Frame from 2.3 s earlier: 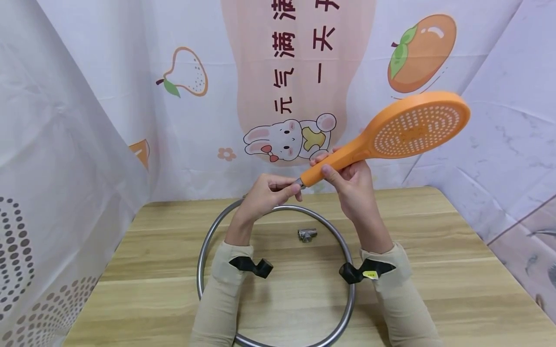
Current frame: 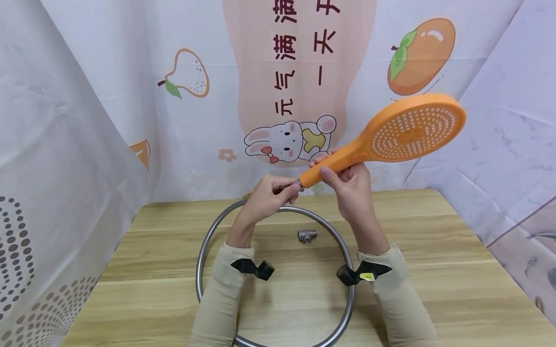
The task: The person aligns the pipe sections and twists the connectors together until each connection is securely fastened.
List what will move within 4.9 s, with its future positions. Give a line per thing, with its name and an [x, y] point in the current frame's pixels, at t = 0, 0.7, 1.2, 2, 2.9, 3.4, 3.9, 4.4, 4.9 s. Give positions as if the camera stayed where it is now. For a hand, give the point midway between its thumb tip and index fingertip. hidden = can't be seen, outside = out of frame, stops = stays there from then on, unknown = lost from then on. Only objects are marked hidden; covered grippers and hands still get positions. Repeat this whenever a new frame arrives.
orange shower head: [390, 137] [393, 139] [393, 140] [394, 140] [396, 136] [405, 137] [400, 135] [402, 140] [411, 150]
flexible metal shower hose: [338, 332] [339, 332] [339, 330] [339, 331] [338, 339] [336, 345] outside outside [314, 343]
left hand: [299, 192] [301, 192] [304, 188] [304, 191] [305, 180] [309, 171] [295, 171] [283, 167] [297, 149]
right hand: [324, 159] [326, 159] [329, 159] [330, 159] [330, 157] [340, 151] [335, 148] [339, 145] [358, 139]

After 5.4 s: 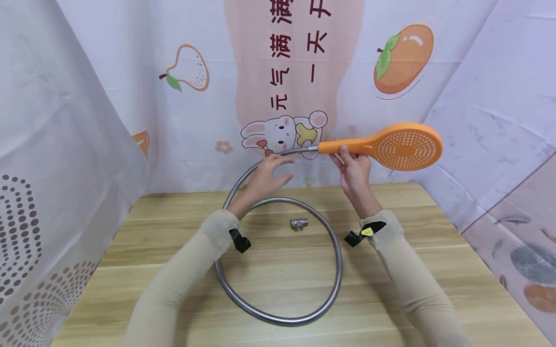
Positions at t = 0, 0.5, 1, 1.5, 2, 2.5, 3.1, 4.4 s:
orange shower head: [390, 147] [391, 156] [384, 167] [381, 179] [377, 187] stops
left hand: [292, 168] [297, 194] [300, 209] [301, 216] [302, 219] [301, 221] [300, 223] [300, 226]
right hand: [346, 140] [348, 149] [346, 161] [342, 174] [340, 181] [341, 182] [341, 184] [341, 187]

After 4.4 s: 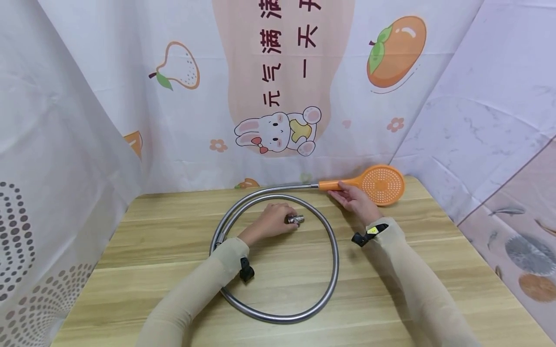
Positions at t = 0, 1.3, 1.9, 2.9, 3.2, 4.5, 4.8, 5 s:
right hand: [337, 183] [329, 182] [294, 180] [268, 197] [271, 198] [281, 172] stops

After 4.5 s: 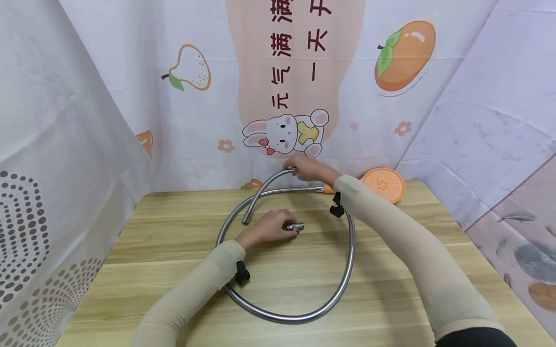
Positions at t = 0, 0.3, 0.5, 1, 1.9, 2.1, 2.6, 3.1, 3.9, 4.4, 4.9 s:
flexible metal shower hose: [293, 319] [294, 320] [295, 320] [293, 322] [293, 321] [293, 319] [294, 323] [294, 321] [298, 325] [300, 326] [347, 322]
small metal tee connector: [295, 227] [296, 228] [296, 227] [296, 228] [295, 227] [295, 227] [294, 227] [296, 225] [286, 203] [277, 181] [276, 166]
left hand: [296, 232] [297, 232] [298, 232] [298, 232] [297, 232] [297, 232] [297, 232] [297, 231] [289, 207] [277, 184] [272, 165]
right hand: [287, 173] [292, 173] [290, 172] [289, 153] [303, 152] [300, 152] [310, 142] [312, 146] [303, 163] stops

